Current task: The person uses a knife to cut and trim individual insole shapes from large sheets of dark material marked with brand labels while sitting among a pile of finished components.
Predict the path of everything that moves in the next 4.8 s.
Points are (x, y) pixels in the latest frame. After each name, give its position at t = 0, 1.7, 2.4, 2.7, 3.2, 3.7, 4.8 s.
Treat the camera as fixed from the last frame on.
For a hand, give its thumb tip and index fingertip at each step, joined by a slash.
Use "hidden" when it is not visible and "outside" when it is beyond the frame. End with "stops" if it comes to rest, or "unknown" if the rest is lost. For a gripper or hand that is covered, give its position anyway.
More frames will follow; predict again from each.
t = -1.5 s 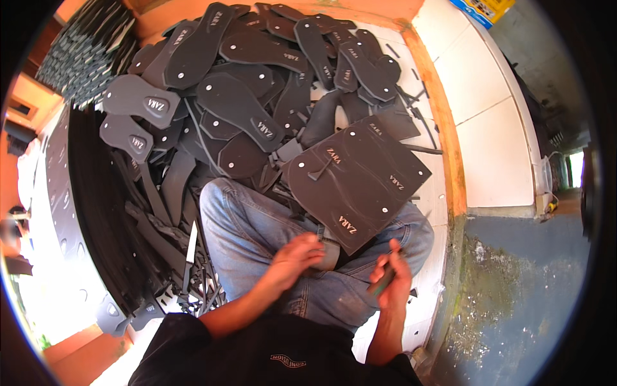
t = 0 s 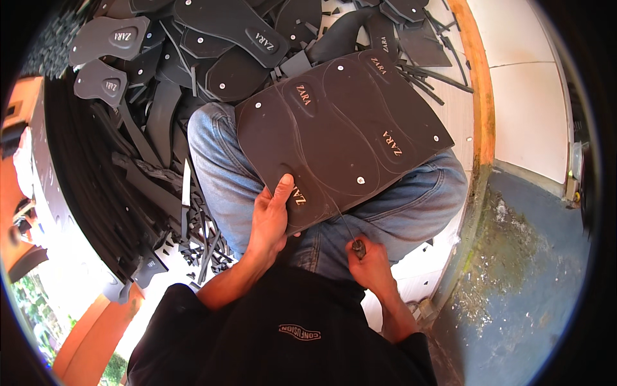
knife with dark handle: (351, 234) hidden (319, 147) (344, 210) (346, 135) (406, 170) (362, 162)
dark ZARA-printed sheet: (342, 135) (326, 129) (370, 102) stops
dark ZARA insole: hidden hidden (255, 211) (282, 227) (285, 238) (316, 122) (289, 166)
left hand: (289, 173)/(298, 180) (294, 174)/(304, 197) (239, 186)/(255, 177) (284, 158)/(289, 164) (303, 176)/(310, 179) (339, 177)/(340, 174) (299, 191)/(306, 194)
right hand: (351, 250)/(351, 246) (304, 152)/(309, 146) (283, 182)/(287, 189) (333, 213)/(348, 227) (330, 162)/(336, 170) (363, 182)/(358, 198) (336, 198)/(333, 202)

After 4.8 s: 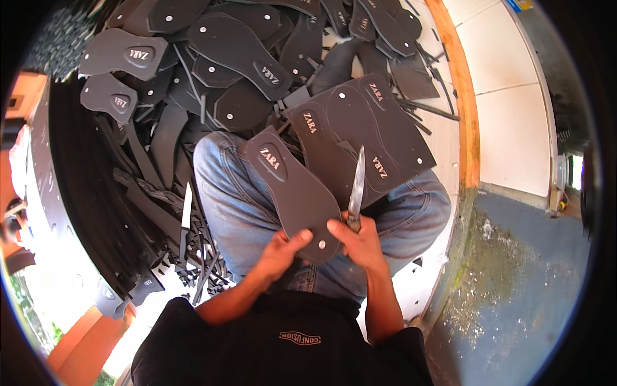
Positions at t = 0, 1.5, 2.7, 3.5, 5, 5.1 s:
knife with dark handle: (357, 191) (371, 233) (377, 211) (412, 238) (346, 250) (346, 249)
dark ZARA-printed sheet: (361, 137) (361, 137) (361, 137) (365, 147) (326, 179) (327, 179)
dark ZARA insole: (294, 195) (309, 179) (146, 41) stops
left hand: (300, 217)/(305, 221) (341, 208)/(338, 204) (252, 86)/(254, 82) (317, 181)/(327, 177) (300, 217)/(301, 208) (301, 217)/(301, 209)
right hand: (334, 224)/(330, 228) (364, 244)/(370, 259) (362, 225)/(367, 238) (384, 245)/(382, 260) (339, 253)/(344, 259) (339, 250)/(342, 253)

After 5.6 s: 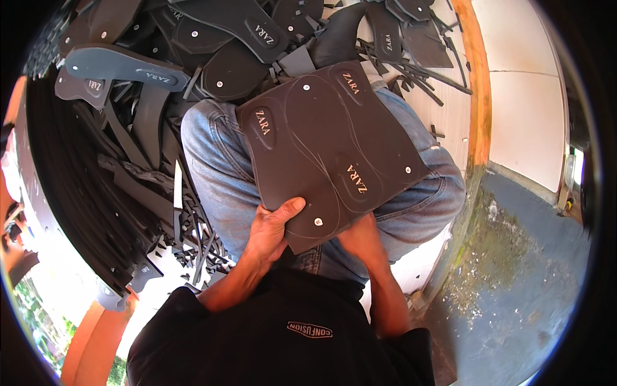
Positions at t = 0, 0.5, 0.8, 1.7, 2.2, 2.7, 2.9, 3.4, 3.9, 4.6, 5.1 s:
knife with dark handle: hidden hidden hidden hidden (378, 92) (429, 161) (403, 195) (387, 190) (382, 183) (394, 184) (357, 218)
dark ZARA-printed sheet: (328, 152) (325, 152) (327, 152) (353, 125) (381, 107) stops
dark ZARA insole: hidden hidden hidden (307, 170) (277, 206) (305, 153) (330, 142) (324, 137) (316, 145) (300, 189) (307, 239)
left hand: (301, 199)/(302, 187) (300, 199)/(301, 185) (302, 197)/(303, 185) (323, 192)/(325, 186) (257, 254)/(268, 236) (358, 157)/(358, 173) (377, 141)/(376, 157) (372, 133)/(373, 148) (366, 148)/(360, 162) (284, 177)/(295, 171) (295, 168)/(300, 174)
right hand: (330, 217)/(337, 199) (324, 197)/(328, 175) (311, 180)/(316, 162) (296, 158)/(303, 151) (358, 112)/(331, 128) (388, 175)/(382, 190) (393, 198)/(397, 217) (381, 204)/(385, 219) (376, 196)/(379, 209) (358, 219)/(360, 222) (350, 223)/(363, 235)

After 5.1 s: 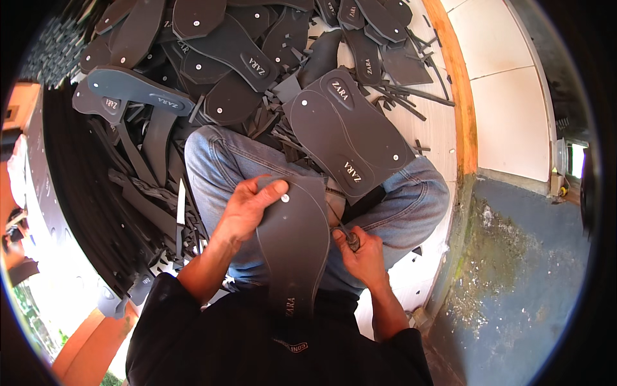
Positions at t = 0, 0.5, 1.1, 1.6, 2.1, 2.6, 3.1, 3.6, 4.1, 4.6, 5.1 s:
knife with dark handle: (344, 229) (363, 244) (375, 152) (415, 172) (366, 196) (382, 197) (359, 209) (359, 220) (337, 223) (393, 191) (361, 231)
dark ZARA insole: (293, 243) (309, 251) (320, 249) (313, 162) (300, 158) (296, 193) (290, 200) (277, 216) (285, 244) (272, 148) (299, 174)
left hand: (281, 179)/(287, 186) (309, 208)/(313, 215) (327, 201)/(329, 209) (331, 173)/(345, 175) (322, 172)/(330, 180) (312, 219)/(320, 222) (306, 228)/(314, 234) (238, 167)/(246, 164) (290, 185)/(295, 183) (221, 145)/(227, 141) (330, 199)/(330, 200)
right hand: (337, 233)/(352, 246) (354, 242)/(365, 254) (355, 189)/(355, 196) (376, 180)/(375, 198) (359, 205)/(365, 221) (368, 210)/(374, 224) (355, 220)/(362, 226) (331, 251)/(338, 252) (328, 226)/(342, 238) (373, 192)/(373, 205) (357, 239)/(364, 251)

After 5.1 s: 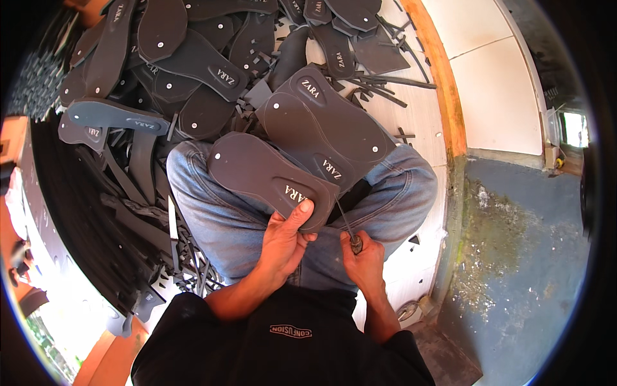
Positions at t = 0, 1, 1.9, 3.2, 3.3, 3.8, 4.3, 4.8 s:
knife with dark handle: (348, 227) (370, 196) (339, 247) (321, 227) (321, 226) hidden hidden hidden
dark ZARA-printed sheet: (324, 128) (324, 128) (284, 173) (271, 172) (271, 172) (272, 170) stops
left hand: (305, 200)/(306, 201) (279, 160)/(285, 161) (270, 198)/(279, 201) (263, 200)/(270, 212) (263, 200)/(270, 212) (269, 198)/(277, 207) (272, 193)/(283, 203) (265, 192)/(277, 205)
right hand: (345, 236)/(353, 247) (351, 210)/(357, 226) (341, 268)/(337, 263) (316, 230)/(320, 228) (314, 230)/(319, 226) (292, 217)/(293, 200) (277, 197)/(280, 187) (275, 172)/(278, 165)

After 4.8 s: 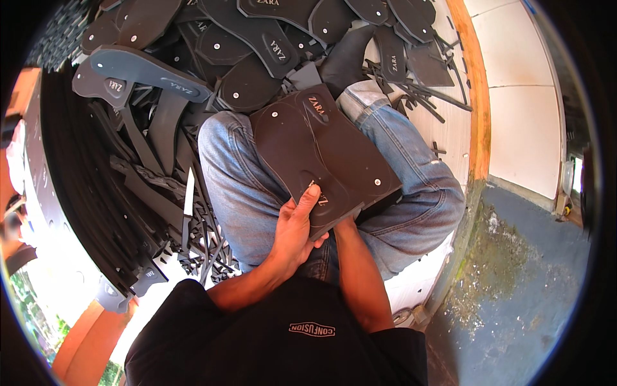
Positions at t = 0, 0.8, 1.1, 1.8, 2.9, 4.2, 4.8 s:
knife with dark handle: hidden hidden hidden (354, 154) (453, 146) (377, 191) (358, 228)
dark ZARA-printed sheet: (323, 157) (352, 148) stops
dark ZARA insole: hidden (288, 176) (282, 178) (291, 223) (337, 201) (308, 201) (311, 245)
left hand: (316, 184)/(322, 199) (290, 199)/(294, 215) (274, 204)/(284, 214) (277, 224)/(285, 204) (302, 163)/(322, 175) (306, 198)/(310, 193) (321, 176)/(318, 183)
right hand: (320, 163)/(322, 156) (321, 142)/(321, 140) (318, 137)/(318, 137) (311, 185)/(315, 195) (402, 159)/(394, 174) (352, 217)/(350, 225) (349, 227)/(362, 242)

